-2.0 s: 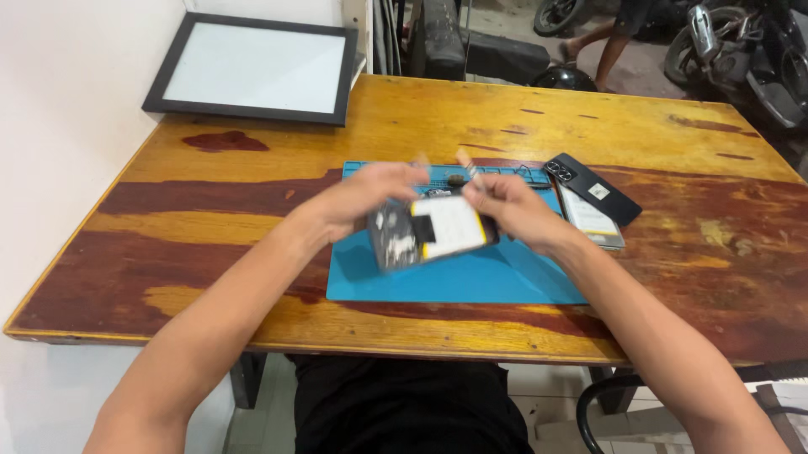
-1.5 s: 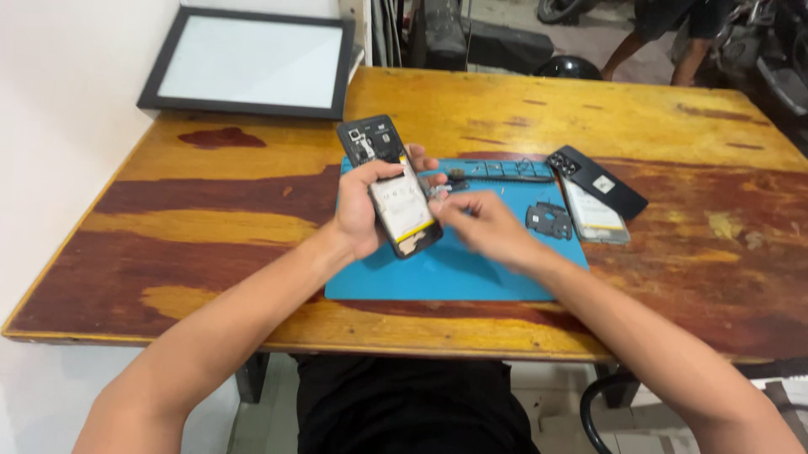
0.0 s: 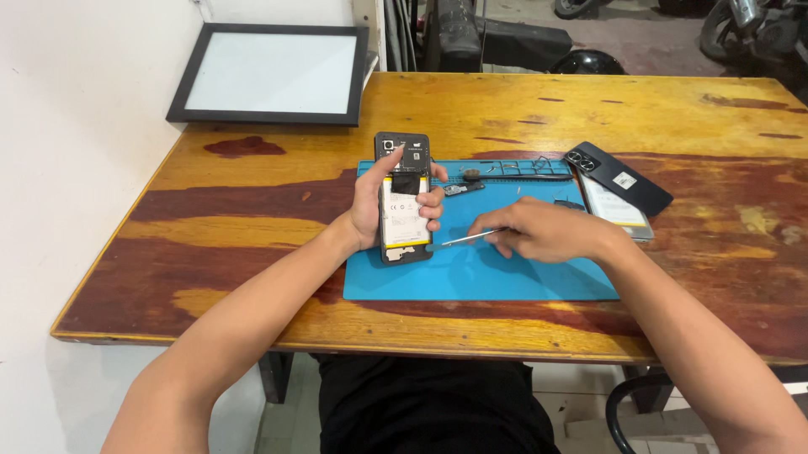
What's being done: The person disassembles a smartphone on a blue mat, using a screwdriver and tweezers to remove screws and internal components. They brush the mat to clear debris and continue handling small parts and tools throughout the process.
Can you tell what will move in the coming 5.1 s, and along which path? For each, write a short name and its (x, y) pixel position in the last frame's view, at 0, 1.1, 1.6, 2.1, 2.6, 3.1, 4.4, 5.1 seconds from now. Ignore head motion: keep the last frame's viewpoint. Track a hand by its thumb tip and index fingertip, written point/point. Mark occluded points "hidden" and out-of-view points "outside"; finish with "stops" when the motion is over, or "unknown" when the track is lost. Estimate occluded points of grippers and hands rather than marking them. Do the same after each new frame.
thin metal pry tool: (481, 235) (441, 251) (464, 235) (460, 239) (458, 241) (446, 243) (465, 237) (452, 245)
left hand: (397, 143)/(439, 179) (374, 128)/(440, 180) (376, 129)/(439, 180) (394, 148)/(453, 194) (402, 153)/(456, 198) (399, 144)/(451, 190) (410, 164)/(450, 198) (408, 163)/(450, 194)
right hand: (499, 241)/(470, 240) (442, 259)/(453, 259) (455, 251)/(475, 245) (462, 248)/(476, 236) (450, 256)/(480, 239) (438, 261)/(473, 243) (447, 253)/(489, 239) (443, 255)/(492, 244)

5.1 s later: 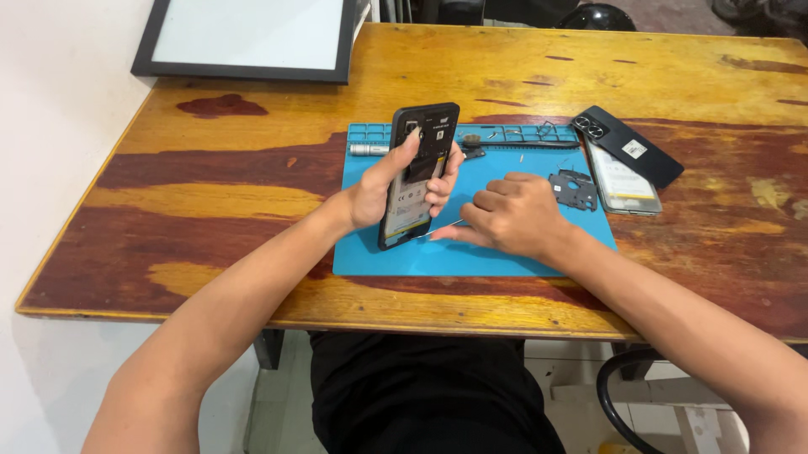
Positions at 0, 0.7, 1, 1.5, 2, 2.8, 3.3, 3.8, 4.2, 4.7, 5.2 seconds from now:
thin metal pry tool: (456, 223) (458, 218) (458, 216) (455, 219) (484, 188) (497, 200) (489, 210) (471, 241) (470, 234) (478, 202) (483, 205)
left hand: (410, 133)/(455, 168) (415, 130)/(456, 172) (416, 129)/(456, 172) (414, 122)/(455, 168) (411, 112)/(443, 162) (407, 107)/(426, 156) (407, 106)/(425, 155) (410, 105)/(421, 155) (415, 111)/(424, 154) (426, 129)/(427, 165) (420, 124)/(423, 157)
right hand: (446, 233)/(499, 222) (443, 233)/(494, 217) (447, 230)/(494, 215) (444, 232)/(491, 217) (466, 202)/(503, 200) (467, 191)/(451, 183) (462, 200)/(442, 189) (451, 230)/(456, 237) (447, 222)/(466, 244) (451, 206)/(470, 229) (455, 205)/(474, 229)

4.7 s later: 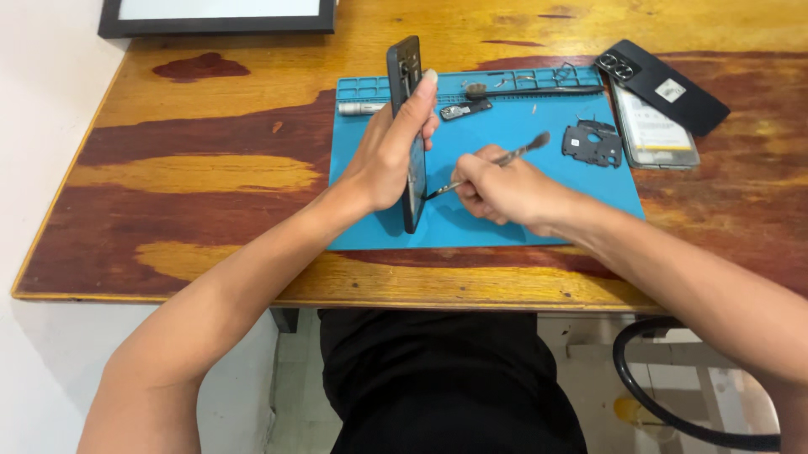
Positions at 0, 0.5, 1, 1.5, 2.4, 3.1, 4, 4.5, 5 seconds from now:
thin metal pry tool: (490, 165) (496, 168) (488, 170) (499, 176) (480, 160) (477, 152) (477, 165) (502, 168) (495, 161)
left hand: (420, 82)/(427, 125) (413, 76)/(422, 115) (399, 71)/(413, 110) (419, 116)/(439, 126) (427, 127)/(450, 134) (413, 119)/(440, 130) (411, 101)/(437, 128) (418, 95)/(436, 126) (420, 99)/(436, 127)
right hand: (459, 171)/(481, 196) (463, 169)/(486, 197) (453, 176)/(481, 201) (464, 191)/(489, 221) (471, 174)/(453, 175) (465, 169)/(450, 173) (465, 187)/(443, 179) (480, 194)/(458, 187) (473, 191)/(457, 188)

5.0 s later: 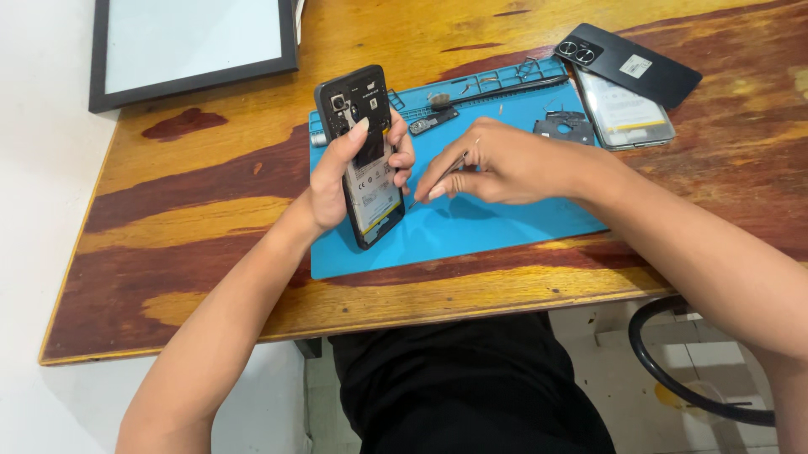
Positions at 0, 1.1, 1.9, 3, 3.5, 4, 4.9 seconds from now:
thin metal pry tool: (452, 166) (429, 174) (443, 175) (439, 194) (437, 194) (403, 213) (439, 193)
left hand: (359, 122)/(389, 143) (365, 130)/(393, 142) (356, 128)/(392, 147) (339, 101)/(384, 139) (338, 104)/(385, 141) (336, 112)/(388, 144) (324, 116)/(387, 147)
right hand: (435, 199)/(420, 198) (420, 189)/(403, 197) (425, 206)/(406, 205) (461, 192)/(437, 190) (468, 187)/(442, 188) (448, 208)/(415, 208) (475, 189)/(443, 186)

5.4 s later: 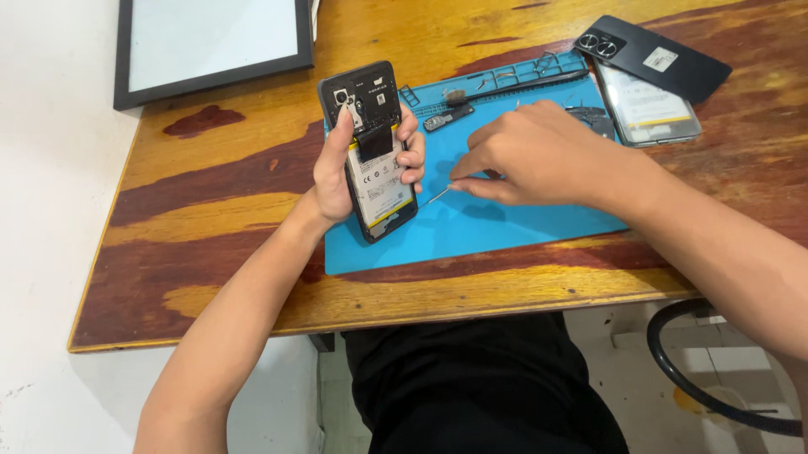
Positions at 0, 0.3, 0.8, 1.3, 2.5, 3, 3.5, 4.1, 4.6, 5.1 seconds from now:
opened smartphone with exposed battery: (372, 154) (372, 158) (372, 156) (375, 148) (388, 182) (367, 182) (354, 187) (352, 189) (339, 188) (348, 185)
thin metal pry tool: (443, 192) (441, 198) (433, 202) (413, 216) (420, 248) hidden hidden (389, 248) (399, 242) (386, 242)
left hand: (335, 108)/(397, 142) (337, 108)/(398, 144) (338, 111)/(397, 146) (335, 106)/(394, 146) (385, 123)/(424, 165) (353, 122)/(404, 163) (329, 130)/(387, 164) (337, 141)/(394, 169) (325, 160)/(373, 178) (339, 171)/(385, 173)
right hand: (460, 193)/(463, 186) (459, 197)/(468, 188) (449, 201)/(456, 195) (425, 223)/(444, 211) (418, 260)/(433, 248) outside outside (387, 263)/(399, 249) (407, 252)/(415, 236) (403, 252)/(420, 235)

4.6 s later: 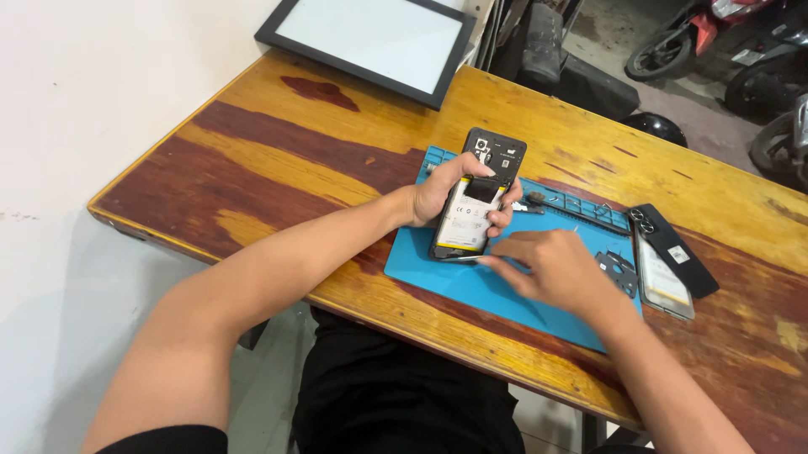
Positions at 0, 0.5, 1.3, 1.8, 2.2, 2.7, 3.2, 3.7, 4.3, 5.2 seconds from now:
opened smartphone with exposed battery: (476, 197) (483, 198) (488, 203) (487, 208) (482, 206) (479, 209) (487, 208) (491, 214) (492, 217) (493, 206)
thin metal pry tool: (480, 259) (465, 255) (489, 257) (482, 242) (484, 256) (472, 244) (484, 237) (512, 224) (505, 232) (483, 262)
left hand: (487, 173)/(501, 203) (490, 185)/(511, 205) (501, 175)/(516, 211) (483, 137)/(517, 208) (483, 140)/(533, 207) (455, 124)/(531, 205) (461, 130)/(531, 204) (469, 138)/(538, 205) (476, 143)/(538, 213) (463, 128)/(525, 209)
right hand: (484, 269)/(493, 261) (477, 268)/(494, 262) (491, 269)/(510, 264) (475, 250)/(487, 256) (472, 259)/(482, 270) (472, 244)/(483, 273) (483, 240)/(492, 263) (510, 227)/(510, 251) (502, 236)/(497, 254) (496, 274)/(502, 269)

